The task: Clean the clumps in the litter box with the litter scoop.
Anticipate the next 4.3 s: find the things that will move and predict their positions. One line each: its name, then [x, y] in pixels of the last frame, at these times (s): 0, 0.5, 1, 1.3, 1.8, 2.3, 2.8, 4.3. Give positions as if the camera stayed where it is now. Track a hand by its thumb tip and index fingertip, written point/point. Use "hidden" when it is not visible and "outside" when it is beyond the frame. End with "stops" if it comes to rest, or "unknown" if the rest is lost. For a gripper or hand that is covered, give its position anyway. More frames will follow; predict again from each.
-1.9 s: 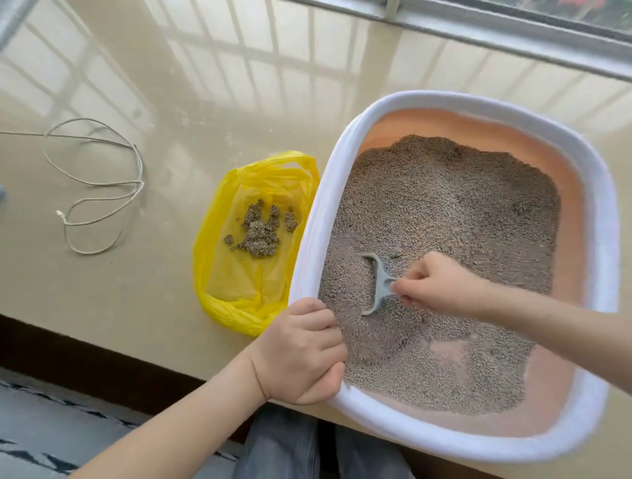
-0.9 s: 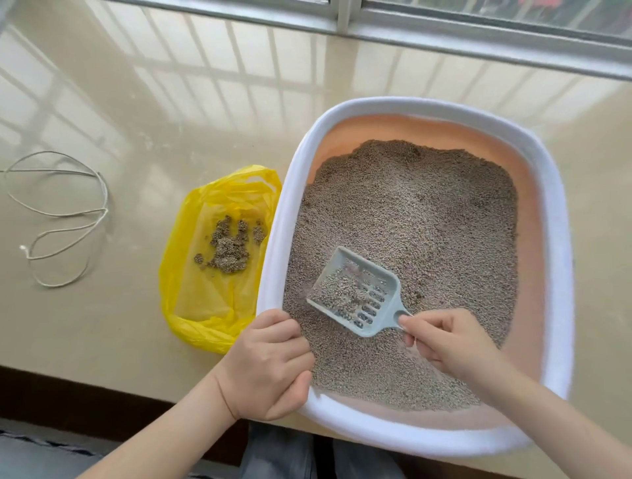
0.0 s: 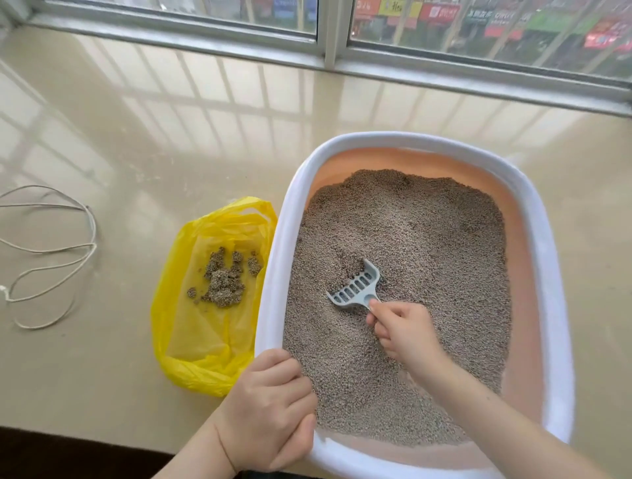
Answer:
light blue slotted litter scoop: [363, 293] [374, 286] [372, 282] [355, 246] [356, 250] [361, 284] [366, 296] [370, 220]
right hand: [369, 301]/[364, 326] [386, 302]/[379, 330] [385, 294]/[388, 322] [368, 252]/[372, 265] [369, 262]/[373, 283] [378, 299]/[379, 326] [380, 316]/[377, 344] [385, 237]/[385, 276]

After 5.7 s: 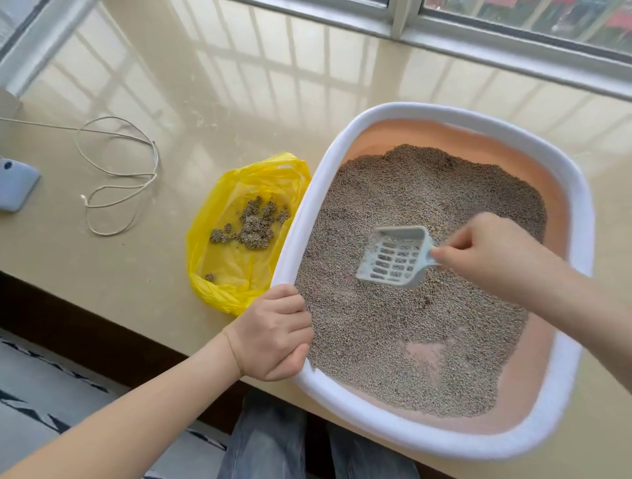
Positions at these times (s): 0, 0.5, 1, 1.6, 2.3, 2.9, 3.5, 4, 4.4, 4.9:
light blue slotted litter scoop: [415, 257] [367, 259] [363, 259] [407, 273] [370, 283] [373, 274] [370, 258] [362, 257] [412, 275] [420, 271]
right hand: [436, 252]/[437, 274] [374, 255]/[381, 278] [371, 257]/[386, 281] [424, 277]/[437, 306] [377, 273]/[394, 297] [382, 274]/[390, 298] [381, 250]/[394, 273] [377, 260]/[380, 283] [432, 279]/[442, 312] [440, 288]/[443, 328]

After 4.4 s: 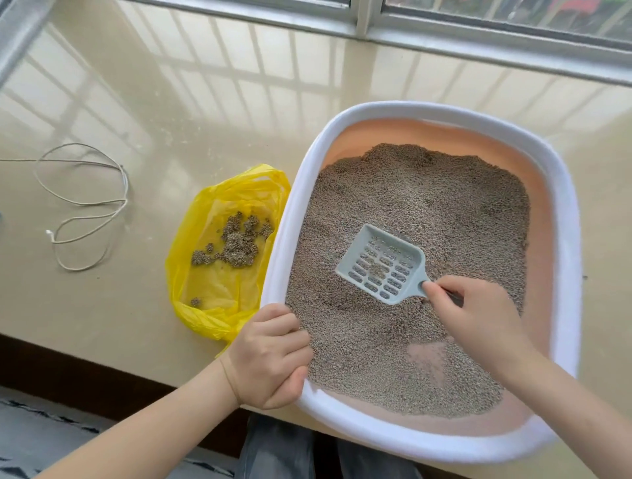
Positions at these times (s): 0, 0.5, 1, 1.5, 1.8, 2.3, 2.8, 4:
light blue slotted litter scoop: [405, 278] [412, 276] [256, 219] [373, 202] [478, 321] [462, 340] [467, 357] [482, 226]
left hand: [307, 348]/[293, 356] [309, 352]/[292, 358] [307, 350]/[291, 361] [313, 354]/[292, 361] [313, 297]/[302, 300] [343, 259]/[323, 268] [342, 264]/[318, 270] [339, 275]/[316, 275]
right hand: [426, 280]/[440, 313] [435, 291]/[443, 332] [301, 233]/[298, 238] [388, 213]/[384, 250] [497, 331]/[510, 359] [479, 347]/[495, 367] [475, 360]/[481, 393] [474, 228]/[461, 255]

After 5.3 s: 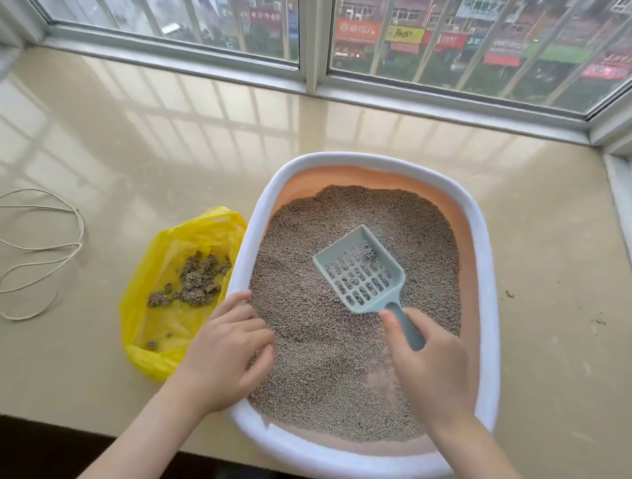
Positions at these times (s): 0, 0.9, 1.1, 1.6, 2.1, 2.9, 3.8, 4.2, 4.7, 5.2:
light blue slotted litter scoop: [377, 292] [199, 265] [203, 264] [196, 263] [374, 276] [356, 271] [286, 325] [358, 365] [373, 296] [317, 247]
left hand: [271, 337]/[267, 352] [258, 340]/[248, 357] [256, 338]/[250, 354] [255, 336]/[247, 354] [261, 333]/[244, 359] [272, 326]/[257, 355] [265, 317]/[257, 350] [265, 318]/[252, 351] [268, 319]/[253, 352] [270, 319]/[254, 352]
right hand: [389, 314]/[385, 327] [227, 278]/[246, 287] [246, 288]/[243, 285] [227, 274]/[238, 281] [381, 302]/[379, 297] [388, 311]/[371, 290] [343, 351]/[309, 330] [418, 351]/[376, 348] [443, 326]/[396, 299] [369, 282]/[340, 254]

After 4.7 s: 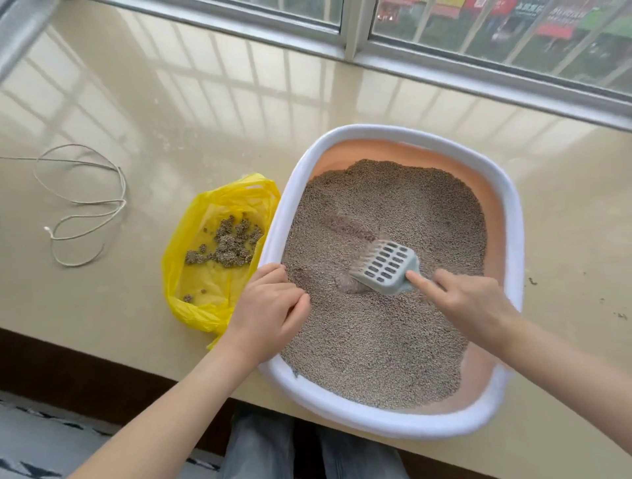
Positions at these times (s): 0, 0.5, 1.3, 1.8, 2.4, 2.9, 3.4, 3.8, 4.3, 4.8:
light blue slotted litter scoop: [399, 272] [348, 220] [420, 333] [402, 377] [395, 305] [455, 343] [450, 335] [449, 333] [449, 341] [449, 341]
left hand: [302, 283]/[288, 311] [303, 283]/[288, 311] [306, 287]/[289, 317] [303, 290]/[287, 320] [303, 292]/[290, 320] [339, 356]/[335, 335] [379, 439]/[359, 412] [356, 413]/[358, 403] [345, 384]/[345, 342] [163, 317]/[167, 278]
right hand: [465, 305]/[422, 276] [396, 257]/[370, 229] [431, 395]/[425, 347] [472, 464]/[431, 406] [455, 345]/[422, 314] [482, 381]/[471, 358] [474, 338]/[471, 340] [475, 353]/[477, 350] [422, 346]/[417, 289] [203, 328]/[221, 328]

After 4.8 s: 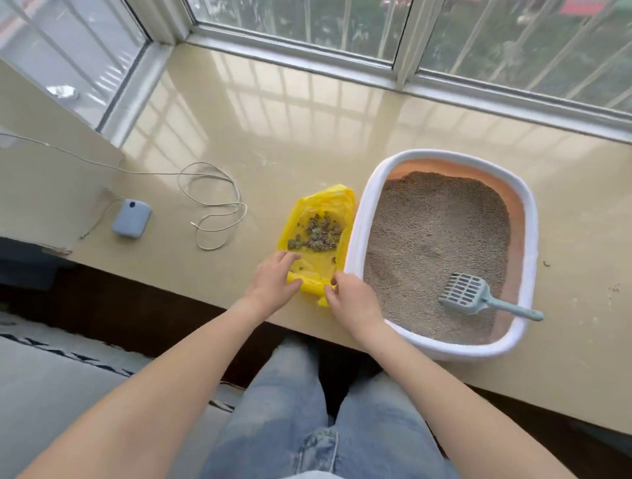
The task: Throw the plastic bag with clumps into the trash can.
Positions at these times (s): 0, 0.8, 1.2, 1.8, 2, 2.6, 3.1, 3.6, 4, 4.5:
yellow plastic bag: [318, 240] [315, 244] [316, 231] [393, 206] [414, 201] [478, 238] [505, 248] [484, 258] [472, 215] [441, 235]
left hand: [300, 279]/[298, 255] [335, 197]/[338, 180] [314, 168]/[316, 168] [300, 75]/[307, 74] [345, 105]/[342, 123] outside/[623, 182] outside [584, 67]/outside [568, 205]/[584, 164] [517, 102]/[523, 133]
right hand: [329, 285]/[336, 286] [315, 276]/[318, 274] [320, 261]/[321, 256] [574, 172]/[596, 104] outside outside [598, 171]/[575, 170] [612, 200]/[616, 223] [604, 209]/[594, 183] [520, 153]/[525, 163]

